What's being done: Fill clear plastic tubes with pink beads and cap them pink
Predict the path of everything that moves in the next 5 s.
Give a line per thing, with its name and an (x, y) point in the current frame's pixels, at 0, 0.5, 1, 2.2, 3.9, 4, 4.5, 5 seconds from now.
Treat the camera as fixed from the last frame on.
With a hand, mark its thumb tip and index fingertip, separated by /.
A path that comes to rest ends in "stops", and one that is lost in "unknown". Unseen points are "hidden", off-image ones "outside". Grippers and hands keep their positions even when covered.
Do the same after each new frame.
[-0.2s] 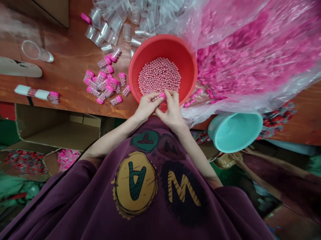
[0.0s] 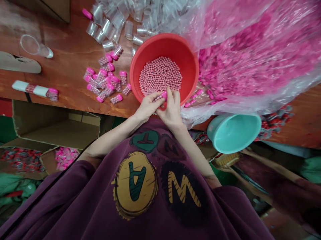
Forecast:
clear tube of pink beads: (159, 98) (157, 99) (156, 101) (140, 112) (136, 112) (133, 110) (110, 86) hidden
pink cap: (164, 95) (163, 95) (160, 98) (140, 109) (135, 109) (134, 107) (115, 81) hidden
left hand: (168, 97)/(168, 96) (163, 99)/(165, 97) (160, 101)/(162, 97) (144, 107)/(143, 113) (138, 109)/(138, 108) (136, 110)/(135, 107) (119, 91)/(111, 84) (140, 87)/(134, 82)
right hand: (157, 106)/(164, 86) (155, 106)/(163, 87) (156, 106)/(158, 93) (137, 119)/(140, 112) (134, 119)/(134, 109) (133, 120)/(133, 107) (153, 96)/(152, 90) (168, 80)/(164, 83)

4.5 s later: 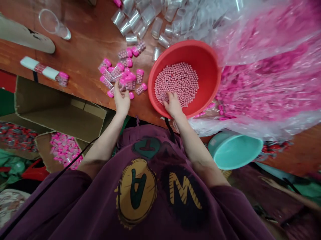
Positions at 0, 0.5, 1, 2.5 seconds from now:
left hand: (132, 89)/(125, 80) (155, 89)/(149, 82) (151, 84)/(147, 74) (176, 102)/(169, 103)
right hand: (165, 100)/(165, 93) (183, 86)/(178, 88) (163, 93)/(163, 86) (168, 104)/(168, 102)

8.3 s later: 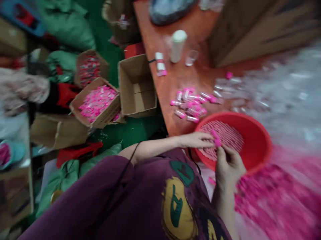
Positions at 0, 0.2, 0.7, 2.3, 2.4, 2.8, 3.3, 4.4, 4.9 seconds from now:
clear plastic tube: (213, 143) (216, 145) (229, 159) (208, 151) (207, 150) (199, 148) (186, 105) hidden hidden
pink cap: (217, 141) (223, 146) (237, 160) (214, 152) (214, 152) (204, 149) (191, 105) hidden hidden
left hand: (214, 146)/(215, 146) (225, 151)/(221, 149) (243, 166)/(232, 162) (211, 155)/(214, 155) (210, 155)/(213, 155) (207, 152)/(206, 153) (193, 109)/(191, 97) unknown
right hand: (218, 146)/(217, 145) (229, 151)/(224, 150) (241, 167)/(234, 163) (201, 153)/(216, 149) (201, 153)/(216, 149) (195, 148)/(200, 148) (229, 183)/(221, 179) (265, 145)/(259, 141) (260, 119)/(270, 119)

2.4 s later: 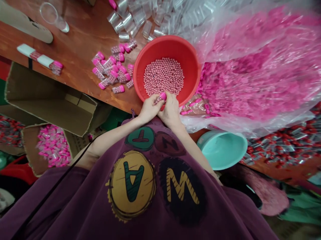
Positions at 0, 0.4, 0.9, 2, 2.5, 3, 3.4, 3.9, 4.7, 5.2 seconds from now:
clear plastic tube: (159, 99) (154, 103) (111, 78) hidden hidden hidden hidden hidden hidden hidden
pink cap: (163, 96) (157, 100) (115, 74) hidden hidden hidden hidden hidden hidden hidden
handful of empty clear tubes: hidden hidden hidden hidden (187, 6) (181, 27) (165, 82) (158, 87) stops
clear plastic tube: hidden hidden hidden hidden hidden hidden hidden hidden (154, 90) (162, 77)
left hand: (163, 102)/(164, 99) (160, 101)/(160, 102) (118, 76)/(106, 65) unknown
right hand: (158, 106)/(163, 92) (152, 105)/(155, 102) (193, 104)/(187, 106) (186, 54)/(182, 54) (176, 27)/(184, 19) (171, 71)/(174, 59) (163, 92)/(161, 86) (170, 90)/(171, 81) (152, 78)/(150, 71) (168, 79)/(170, 66)

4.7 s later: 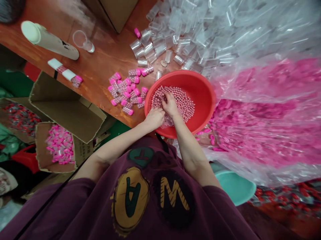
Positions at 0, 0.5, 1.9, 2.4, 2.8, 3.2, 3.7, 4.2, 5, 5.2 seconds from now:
clear plastic tube: (161, 113) (172, 107) (179, 129) (178, 127) (176, 128) (176, 131) (174, 130) (173, 128) (152, 121) (134, 110)
pink cap: hidden hidden (201, 128) (187, 125) (183, 127) (184, 129) (180, 129) (179, 126) (154, 118) (139, 108)
left hand: (162, 115)/(164, 116) (174, 107)/(177, 103) (187, 132)/(184, 126) (185, 129)/(184, 124) (184, 128)/(183, 124) (187, 133)/(184, 129) (182, 133)/(181, 128) (181, 129)/(180, 128) (158, 121)/(157, 121) (141, 107)/(140, 106)
right hand: (162, 100)/(161, 92) (178, 111)/(181, 98) (199, 127)/(202, 125) (186, 130)/(186, 123) (185, 131)/(182, 124) (184, 135)/(181, 127) (186, 133)/(194, 119) (166, 131)/(177, 120) (147, 125)/(152, 118) (158, 115)/(157, 103)

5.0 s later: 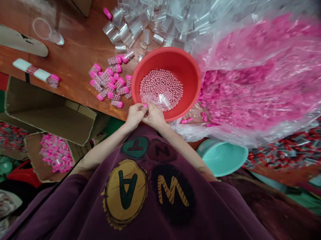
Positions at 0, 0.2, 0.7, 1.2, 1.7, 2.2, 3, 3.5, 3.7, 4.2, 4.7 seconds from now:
clear plastic tube: (143, 109) (123, 101) hidden hidden hidden hidden hidden hidden hidden hidden hidden
pink cap: (145, 106) (128, 98) hidden hidden hidden hidden hidden hidden hidden hidden hidden
clear plastic tube: hidden hidden (150, 97) (150, 94) (152, 84) (152, 83) (166, 92) (149, 99) (149, 103) (172, 118) (175, 110)
pink cap: hidden hidden hidden hidden hidden hidden hidden hidden hidden (202, 112) (187, 109)
left hand: (149, 108)/(148, 108) (130, 97)/(128, 96) (148, 96)/(151, 94) (151, 100)/(150, 98) (153, 82)/(154, 76) (151, 82)/(152, 72) (165, 95)/(172, 92) (155, 99)/(160, 97) (155, 97)/(158, 98) (177, 117)/(175, 114) (181, 111)/(182, 106)
right hand: (140, 114)/(143, 106) (148, 102)/(145, 90) (155, 98)/(154, 97) (171, 91)/(171, 88) (173, 84)/(170, 81) (158, 80)/(155, 75) (169, 97)/(168, 90) (161, 102)/(165, 101) (173, 105)/(172, 103) (202, 115)/(202, 112) (185, 113)/(183, 105)

